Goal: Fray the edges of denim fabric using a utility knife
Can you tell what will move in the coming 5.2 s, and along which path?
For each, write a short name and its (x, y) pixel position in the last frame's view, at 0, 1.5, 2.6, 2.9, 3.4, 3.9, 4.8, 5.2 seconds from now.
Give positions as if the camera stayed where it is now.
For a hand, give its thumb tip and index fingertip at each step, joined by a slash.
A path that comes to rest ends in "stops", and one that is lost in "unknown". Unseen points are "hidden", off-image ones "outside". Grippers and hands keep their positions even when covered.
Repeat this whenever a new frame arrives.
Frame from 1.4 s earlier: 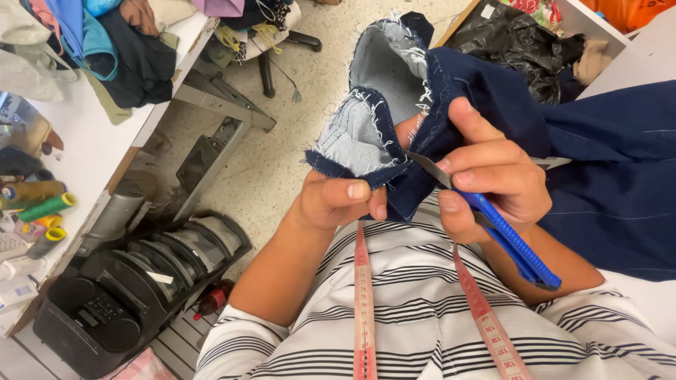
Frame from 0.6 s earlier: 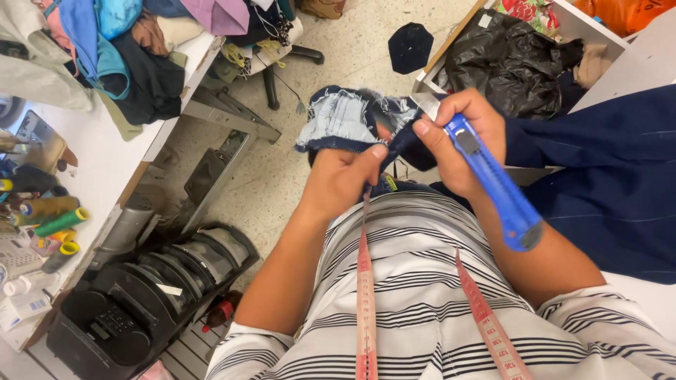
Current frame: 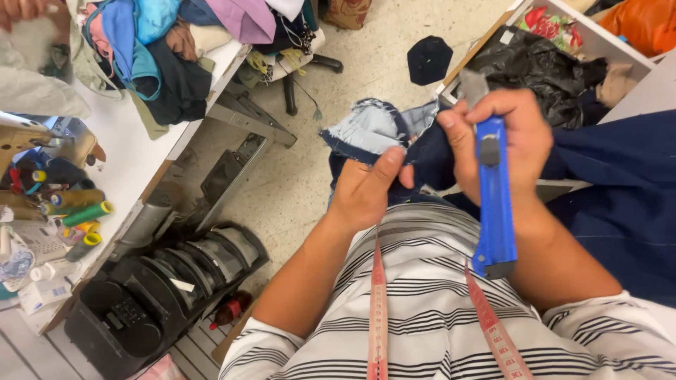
blue utility knife: (492, 179) (539, 253) (548, 254) (523, 248) (575, 212) (494, 185) (485, 182) (506, 252)
dark blue jeans: (602, 195) (598, 158) (600, 155) (598, 161) (630, 198) (591, 187) (595, 188) (584, 172)
frayed denim cuff strip: (364, 135) (386, 155) (371, 171) (371, 167) (372, 162) (367, 140) (372, 150) (380, 149)
left hand: (399, 146)/(413, 183) (438, 189)/(442, 218) (388, 218)/(444, 151) (389, 212)/(440, 144) (382, 208)/(445, 142) (420, 177)/(380, 203) (402, 169)/(410, 194) (413, 161)/(428, 186)
right hand: (444, 110)/(473, 121) (475, 210)/(499, 195) (507, 231)/(520, 214) (470, 218)/(489, 209) (557, 182)/(562, 145) (425, 125)/(451, 127) (424, 115)/(445, 110) (459, 201)/(479, 176)

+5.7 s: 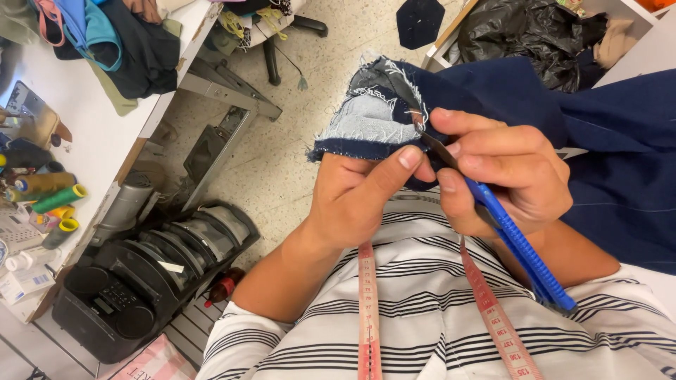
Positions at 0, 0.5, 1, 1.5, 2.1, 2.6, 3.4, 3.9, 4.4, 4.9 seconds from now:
blue utility knife: (505, 224) (518, 233) (509, 230) (515, 228) (504, 227) (535, 180) (517, 136) (503, 145) (503, 165) (499, 157)
dark blue jeans: (602, 137) (602, 135) (609, 137) (613, 138) (606, 138) (619, 149) (598, 153) (599, 160) stops
frayed denim cuff strip: (364, 129) (371, 134) (375, 135) (375, 137) (369, 138) (361, 121) (376, 134) (361, 135) (387, 123) (364, 122)
left hand: (414, 152)/(427, 179) (402, 164)/(405, 192) (407, 166)/(421, 177) (394, 171)/(433, 152) (391, 173)/(428, 142) (396, 155)/(406, 182) (355, 162)/(380, 135) (394, 96)/(407, 142) (418, 115)/(403, 155) (392, 137)/(411, 160)
right hand: (445, 171)/(467, 162) (479, 194)/(492, 175) (462, 187)/(482, 174) (469, 190)/(494, 180) (455, 184)/(472, 175) (445, 121)/(463, 98) (434, 80)/(461, 77) (408, 108)/(427, 106) (434, 104)/(455, 105) (424, 81)/(457, 81)

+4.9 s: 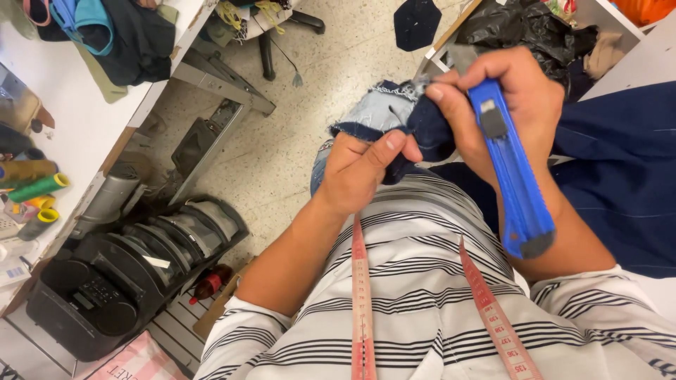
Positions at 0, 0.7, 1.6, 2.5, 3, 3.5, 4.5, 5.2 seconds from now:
blue utility knife: (505, 158) (526, 229) (535, 226) (531, 237) (537, 181) (483, 174) (553, 121) (545, 223)
dark blue jeans: (607, 169) (612, 147) (634, 145) (643, 146) (628, 160) (595, 168) (636, 153) (627, 136)
frayed denim cuff strip: (372, 118) (383, 122) (395, 133) (398, 153) (376, 113) (381, 114) (380, 113) (392, 121)
left hand: (400, 135)/(416, 159) (425, 150)/(432, 192) (412, 181)/(419, 212) (404, 216)/(424, 239) (394, 164)/(407, 179) (393, 106)/(397, 167) (415, 121)/(424, 162) (447, 158)/(438, 204)
right hand: (433, 80)/(467, 81) (467, 181)/(491, 164) (486, 183)/(508, 173) (495, 206)/(511, 196) (443, 127)/(474, 100) (402, 124)/(422, 120) (440, 66)/(483, 56) (477, 178)/(506, 161)

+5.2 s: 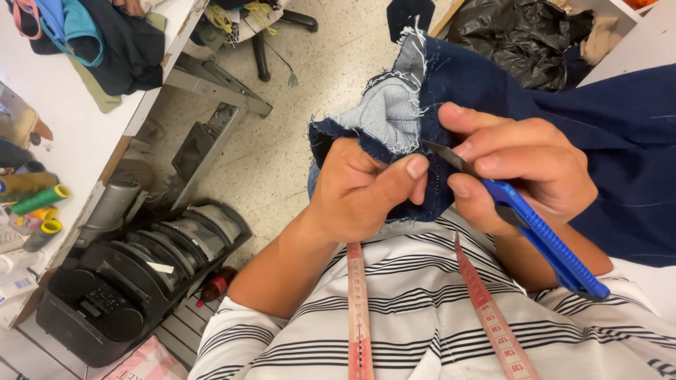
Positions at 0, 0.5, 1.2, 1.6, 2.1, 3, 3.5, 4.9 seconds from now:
blue utility knife: (526, 222) (532, 219) (526, 227) (519, 235) (479, 168) (471, 126) (518, 218) (540, 215)
dark blue jeans: (602, 132) (611, 131) (603, 137) (612, 150) (605, 162) (554, 152) (622, 143) (625, 147)
frayed denim cuff strip: (370, 125) (374, 128) (376, 156) (381, 157) (354, 103) (338, 110) (361, 113) (364, 145)
left hand: (425, 161)/(420, 206) (410, 183)/(401, 218) (380, 229)/(396, 238) (372, 223)/(397, 237) (386, 123)/(393, 149) (378, 115)/(393, 154) (425, 136)/(426, 180) (365, 190)/(382, 219)
right hand: (459, 178)/(486, 160) (477, 183)/(501, 170) (479, 196)/(498, 183) (470, 202)/(485, 194) (410, 112)/(436, 102) (418, 64)/(441, 66) (466, 166)/(491, 141) (484, 183)/(496, 170)

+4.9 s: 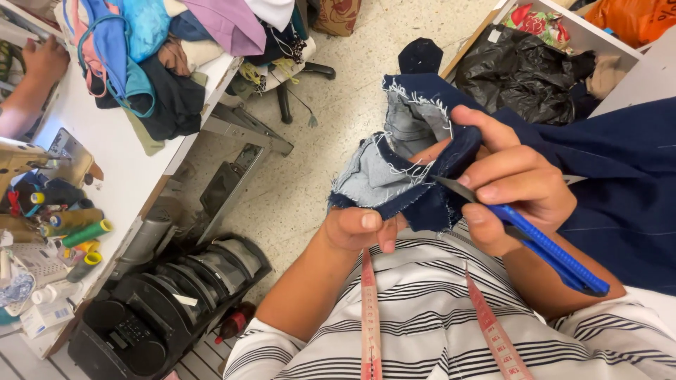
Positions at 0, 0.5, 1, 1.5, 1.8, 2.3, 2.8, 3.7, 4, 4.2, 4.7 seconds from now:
blue utility knife: (528, 234) (555, 210) (481, 199) (536, 219) (588, 325) (520, 268) (596, 232) (528, 213) (635, 172) hidden hidden
dark blue jeans: (602, 174) (627, 186) (591, 188) (604, 178) (559, 158) (564, 165) (620, 160) (609, 155) (610, 149) outside (645, 173)
frayed denim cuff strip: (375, 177) (372, 174) (391, 167) (377, 145) (395, 164) (390, 172) (374, 163) (356, 192) (333, 207) (320, 208) (368, 169)
left hand: (377, 217)/(393, 244) (363, 212)/(378, 241) (395, 131)/(396, 178) (379, 141)/(401, 179) (383, 147)/(406, 179) (413, 196)/(425, 225) (375, 167)/(373, 176) (355, 211)/(352, 195) (329, 220)/(327, 209) (325, 219)/(320, 204) (366, 193)/(353, 155)
right hand: (477, 207)/(487, 195) (522, 167)/(535, 139) (416, 149)/(436, 148) (484, 146)/(502, 145) (561, 307)/(546, 272) (464, 227)/(488, 219) (581, 180)/(557, 168) (541, 200)/(555, 183) (614, 190)/(619, 175) outside unknown

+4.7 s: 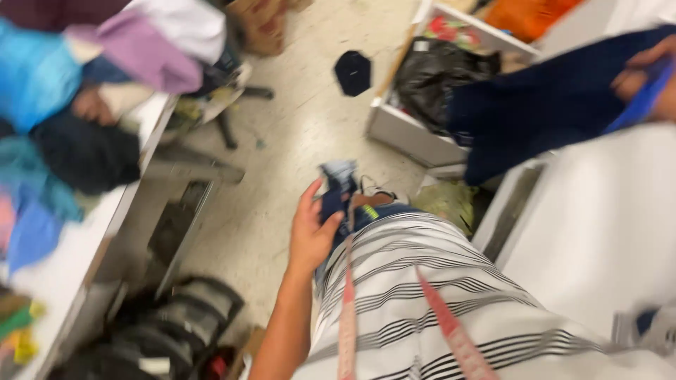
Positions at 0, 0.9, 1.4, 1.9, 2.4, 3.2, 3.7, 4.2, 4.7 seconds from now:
blue utility knife: hidden (427, 181) (323, 193) (336, 180) (282, 187) (296, 121) (345, 178) (322, 189) (344, 105)
dark blue jeans: (573, 158) (490, 143) stops
frayed denim cuff strip: (338, 192) (332, 207) (306, 241) (293, 237) (254, 252) (286, 191) (293, 219) (285, 252) (304, 243)
left hand: (340, 217)/(320, 181) (336, 209)/(329, 209) (324, 259)/(318, 241) (317, 245)/(317, 252) (275, 279)/(283, 284) (303, 207)/(309, 196) (322, 237)/(317, 217) (350, 252)/(351, 243) (336, 262)/(326, 243)

